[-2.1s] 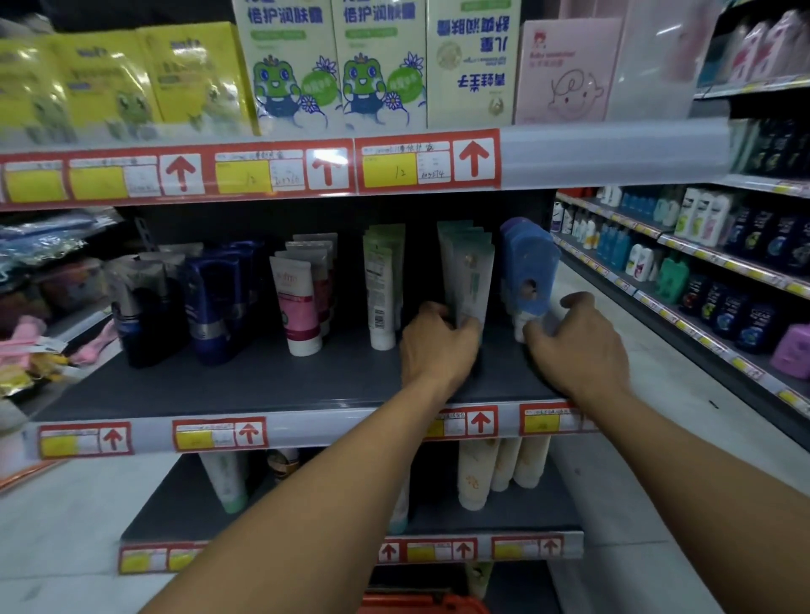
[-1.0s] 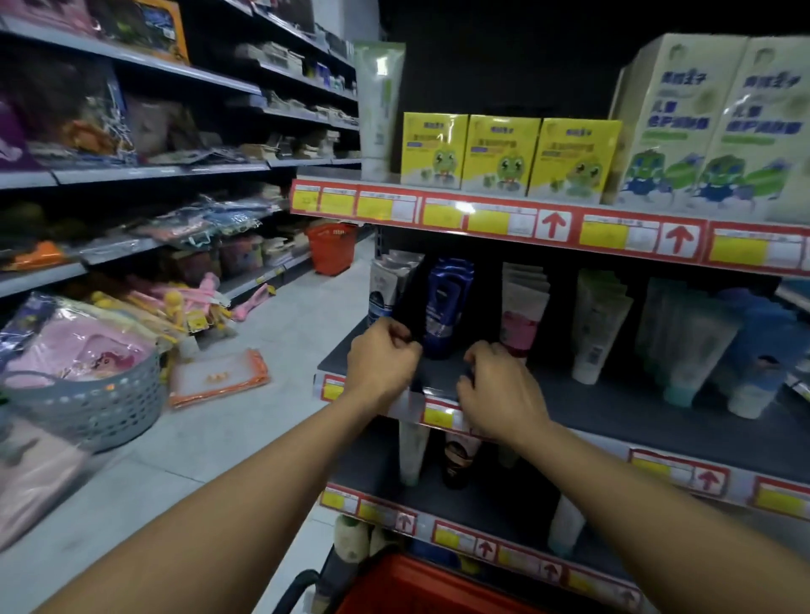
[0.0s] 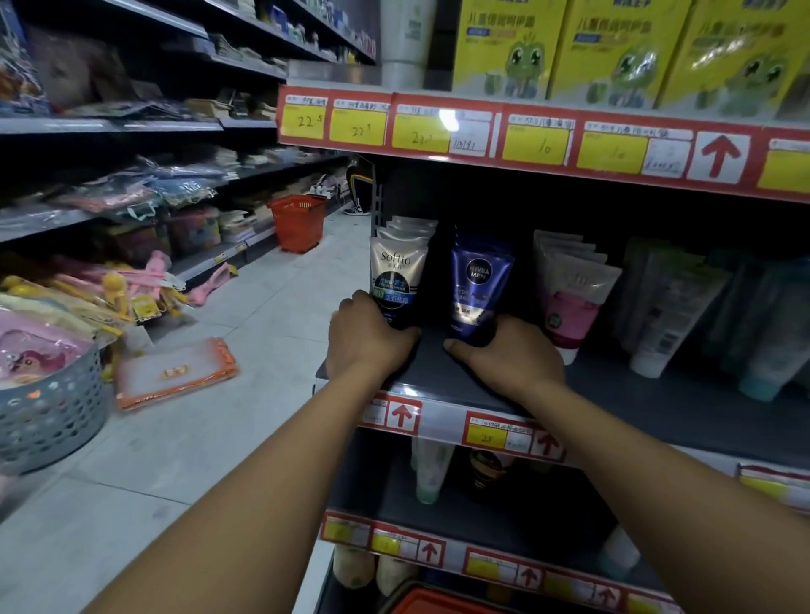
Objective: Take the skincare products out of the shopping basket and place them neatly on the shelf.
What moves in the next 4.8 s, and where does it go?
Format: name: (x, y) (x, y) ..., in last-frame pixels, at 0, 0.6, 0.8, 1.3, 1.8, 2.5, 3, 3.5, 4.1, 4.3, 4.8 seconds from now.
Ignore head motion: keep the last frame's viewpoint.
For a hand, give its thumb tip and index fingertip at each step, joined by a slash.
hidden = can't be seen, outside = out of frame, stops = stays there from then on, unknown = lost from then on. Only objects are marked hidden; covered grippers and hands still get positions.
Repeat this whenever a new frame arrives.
left hand: (418, 326)/(376, 310) (407, 320)/(372, 309) (407, 319)/(371, 308) (405, 320)/(370, 310) (393, 307)/(381, 293) (600, 377)/(556, 330) (591, 338)/(548, 326) (596, 347)/(552, 335) stops
right hand: (445, 336)/(470, 326) (452, 338)/(473, 327) (453, 338)/(475, 329) (454, 338)/(476, 329) (469, 353)/(488, 341) (679, 393)/(697, 406) (643, 364)/(670, 354) (646, 367)/(668, 366) (645, 363)/(673, 370) (649, 363)/(678, 370) (654, 363)/(675, 370)

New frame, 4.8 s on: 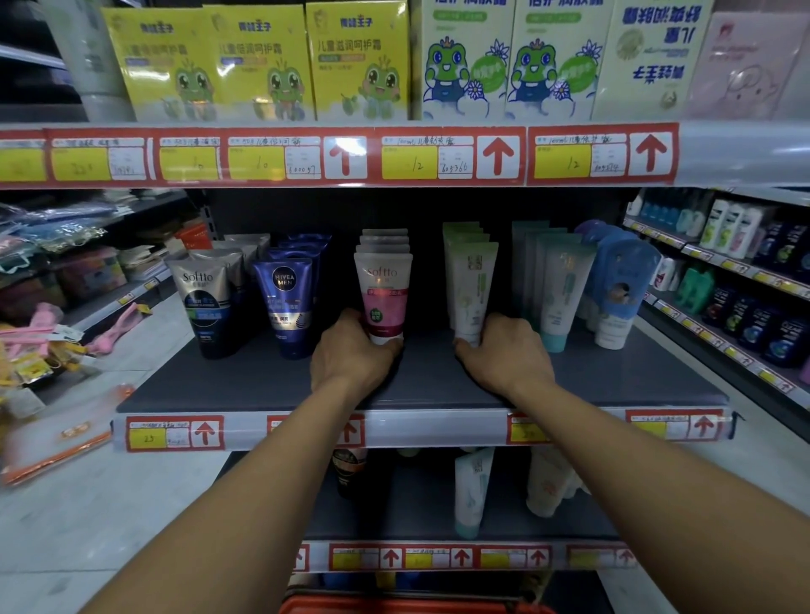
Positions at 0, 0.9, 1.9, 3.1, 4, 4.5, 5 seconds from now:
left hand: (402, 332)/(372, 322) (403, 334)/(369, 321) (437, 334)/(441, 320) (572, 346)/(529, 331) (574, 336)/(531, 328) stops
right hand: (458, 336)/(482, 339) (454, 336)/(483, 336) (569, 327)/(589, 341) (607, 336)/(629, 329) (608, 333)/(637, 326) stops

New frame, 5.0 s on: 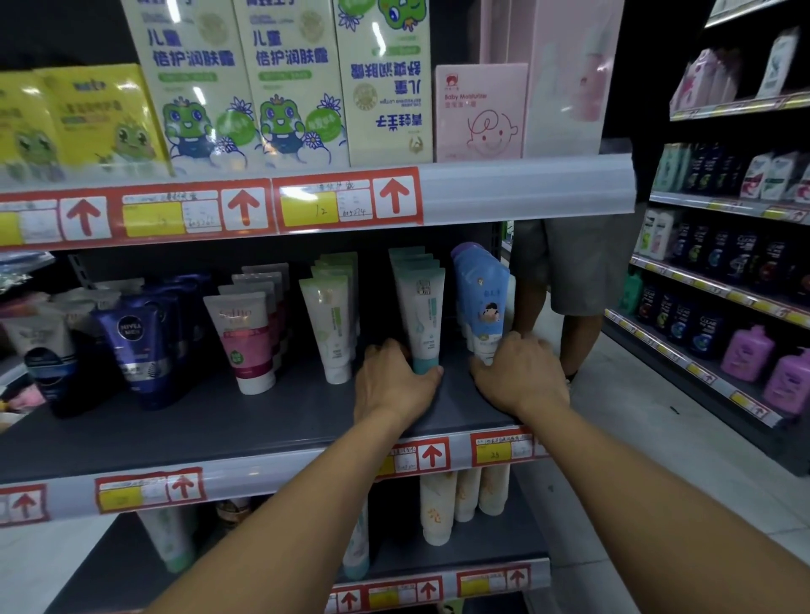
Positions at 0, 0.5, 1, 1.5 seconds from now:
left hand: (440, 364)/(403, 352) (431, 364)/(403, 351) (397, 377)/(399, 359) (179, 483)/(182, 477)
right hand: (474, 353)/(507, 346) (476, 350)/(507, 344) (485, 348)/(504, 371) (471, 359)/(488, 382)

